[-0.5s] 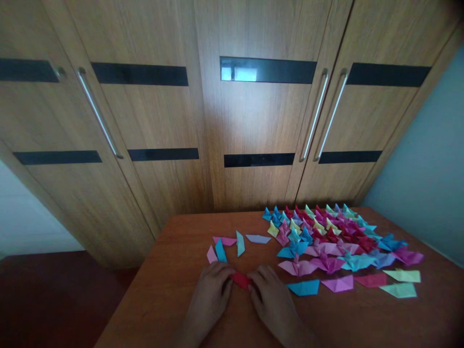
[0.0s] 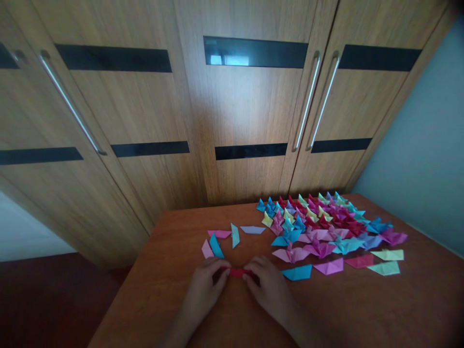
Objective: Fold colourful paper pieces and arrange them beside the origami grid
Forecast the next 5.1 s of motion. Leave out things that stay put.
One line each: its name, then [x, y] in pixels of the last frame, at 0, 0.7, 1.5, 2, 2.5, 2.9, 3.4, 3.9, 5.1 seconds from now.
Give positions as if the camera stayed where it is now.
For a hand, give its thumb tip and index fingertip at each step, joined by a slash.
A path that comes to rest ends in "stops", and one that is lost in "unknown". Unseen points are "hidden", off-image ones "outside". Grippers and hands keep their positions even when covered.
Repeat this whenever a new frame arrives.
red folded paper: [237, 273] [242, 272] [240, 273] [239, 272] [239, 268] [258, 277] [363, 291] [357, 284] [354, 277]
left hand: [227, 270]/[233, 271] [241, 280]/[241, 288] [238, 277]/[238, 277] [237, 276]/[239, 277] [230, 269]/[237, 265] [231, 269]/[236, 274] [232, 270]/[237, 275] [234, 270]/[238, 278] [225, 264]/[229, 268]
right hand: [248, 275]/[243, 276] [241, 279]/[241, 280] [239, 277]/[240, 279] [242, 274]/[238, 280] [248, 265]/[240, 263] [274, 275]/[271, 276] [379, 297]/[382, 285] [362, 316]/[361, 291] [297, 301]/[286, 285]

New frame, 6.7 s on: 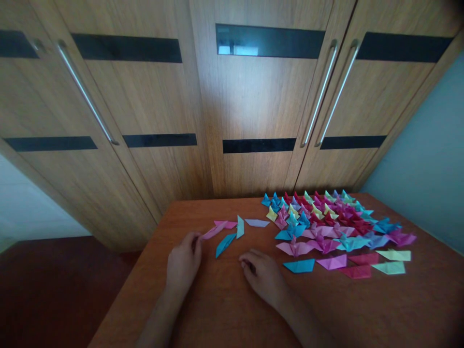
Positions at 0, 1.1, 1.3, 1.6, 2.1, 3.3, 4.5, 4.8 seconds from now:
light pink folded paper: [212, 231] [237, 261] [238, 259] [236, 255] [237, 253] [239, 253] [242, 252] [242, 256]
left hand: [201, 239]/[202, 239] [237, 256]/[238, 261] [236, 254]/[238, 260] [228, 246]/[234, 259] [226, 245]/[236, 249] [230, 248]/[242, 255] [231, 250]/[242, 256] [237, 257]/[239, 263]
right hand: [247, 264]/[239, 266] [238, 263]/[241, 277] [240, 259]/[243, 273] [247, 252]/[242, 263] [250, 250]/[244, 265] [250, 247]/[241, 256] [253, 247]/[246, 263] [248, 251]/[247, 265]

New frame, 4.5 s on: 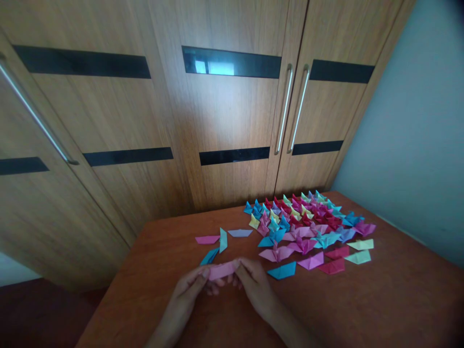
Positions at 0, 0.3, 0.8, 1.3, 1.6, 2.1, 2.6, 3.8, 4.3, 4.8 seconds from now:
light pink folded paper: [222, 271] [223, 274] [231, 279] [313, 304] [313, 301] [307, 282] [304, 277] stops
blue folded paper: [210, 257] [210, 257] [210, 257] [210, 257] [210, 257] [210, 257] [210, 257] [210, 264] [210, 261] [231, 274]
left hand: [211, 270]/[224, 274] [218, 277]/[221, 282] [216, 274]/[221, 285] [212, 269]/[218, 275] [212, 270]/[219, 276] [215, 270]/[221, 277] [215, 270]/[221, 277] [203, 271]/[208, 262] [201, 270]/[206, 265] [222, 281]/[228, 277]
right hand: [234, 262]/[229, 281] [230, 267]/[230, 283] [245, 274]/[243, 274] [327, 294]/[325, 287] [324, 320]/[323, 296] [305, 312]/[302, 286] [301, 305]/[299, 281] [237, 283]/[226, 275] [235, 283]/[226, 273] [230, 279]/[231, 273]

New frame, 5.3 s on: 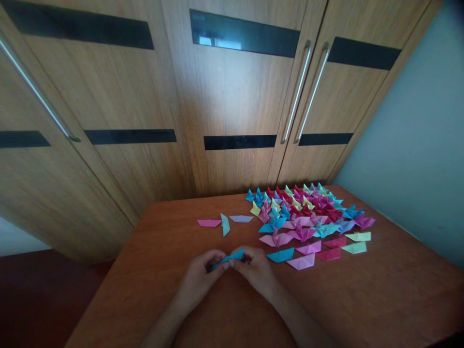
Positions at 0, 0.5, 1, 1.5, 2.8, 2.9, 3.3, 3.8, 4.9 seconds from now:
blue folded paper: [230, 258] [230, 260] [230, 257] [230, 255] [283, 287] [285, 287] [284, 286] [288, 279] [289, 279]
left hand: [228, 264]/[229, 265] [226, 262]/[226, 267] [225, 262]/[228, 262] [222, 261]/[221, 262] [226, 268]/[232, 267] [227, 268]/[232, 267] [226, 267]/[231, 266] [226, 267]/[232, 267] [207, 238]/[211, 223]
right hand: [230, 262]/[229, 263] [233, 256]/[227, 259] [238, 248]/[230, 257] [241, 246]/[237, 257] [302, 285]/[301, 291] [309, 287]/[307, 282] [278, 329]/[280, 294] [283, 316]/[284, 285] [223, 241]/[225, 221]

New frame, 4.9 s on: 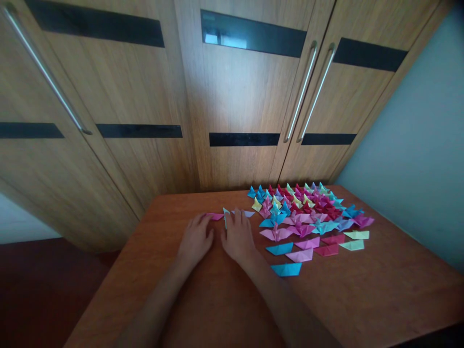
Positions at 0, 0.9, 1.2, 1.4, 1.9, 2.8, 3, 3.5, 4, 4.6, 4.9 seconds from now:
lavender folded paper: [244, 214] [228, 235] [231, 235] [231, 236] [229, 236] [228, 237] [228, 236] [228, 242] stops
magenta folded paper: [214, 217] [201, 237] [201, 238] [203, 237] [202, 232] stops
mint green folded paper: [226, 217] [216, 230] stops
left hand: [209, 229]/[214, 216] [195, 244]/[200, 234] [201, 244]/[203, 232] [209, 241]/[210, 228] [226, 238]/[230, 239] [224, 239]/[229, 244] [224, 238]/[229, 244] [227, 243]/[229, 249] [222, 238]/[230, 247] [227, 241]/[229, 244] [221, 239]/[226, 249]
right hand: [225, 233]/[227, 214] [233, 246]/[230, 232] [239, 246]/[235, 233] [240, 244]/[234, 239] [235, 237]/[235, 236] [235, 235]/[226, 243] [235, 234]/[226, 242] [227, 242]/[228, 247] [237, 234]/[231, 250] [229, 241]/[230, 246] [237, 236]/[229, 250]

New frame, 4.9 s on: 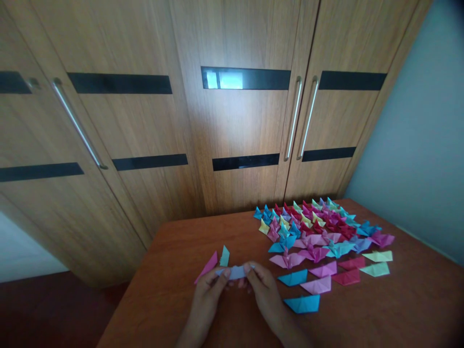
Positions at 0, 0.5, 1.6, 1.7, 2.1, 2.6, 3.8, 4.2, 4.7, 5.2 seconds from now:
lavender folded paper: [236, 273] [237, 275] [239, 272] [238, 273] [286, 270] [341, 295] [338, 293] [337, 292] [336, 295] [336, 295]
left hand: [230, 270]/[236, 281] [233, 272]/[238, 282] [233, 274]/[236, 276] [233, 274]/[236, 275] [230, 271]/[231, 278] [232, 273]/[235, 272] [237, 276]/[239, 277] [235, 275]/[237, 276] [207, 265]/[205, 260] [207, 273]/[209, 268]
right hand: [247, 266]/[240, 282] [241, 272]/[242, 275] [246, 266]/[246, 267] [244, 269]/[243, 266] [298, 269]/[298, 259] [356, 297]/[356, 287] [339, 325]/[335, 299] [339, 323]/[335, 299] [252, 293]/[243, 275] [239, 274]/[231, 258]

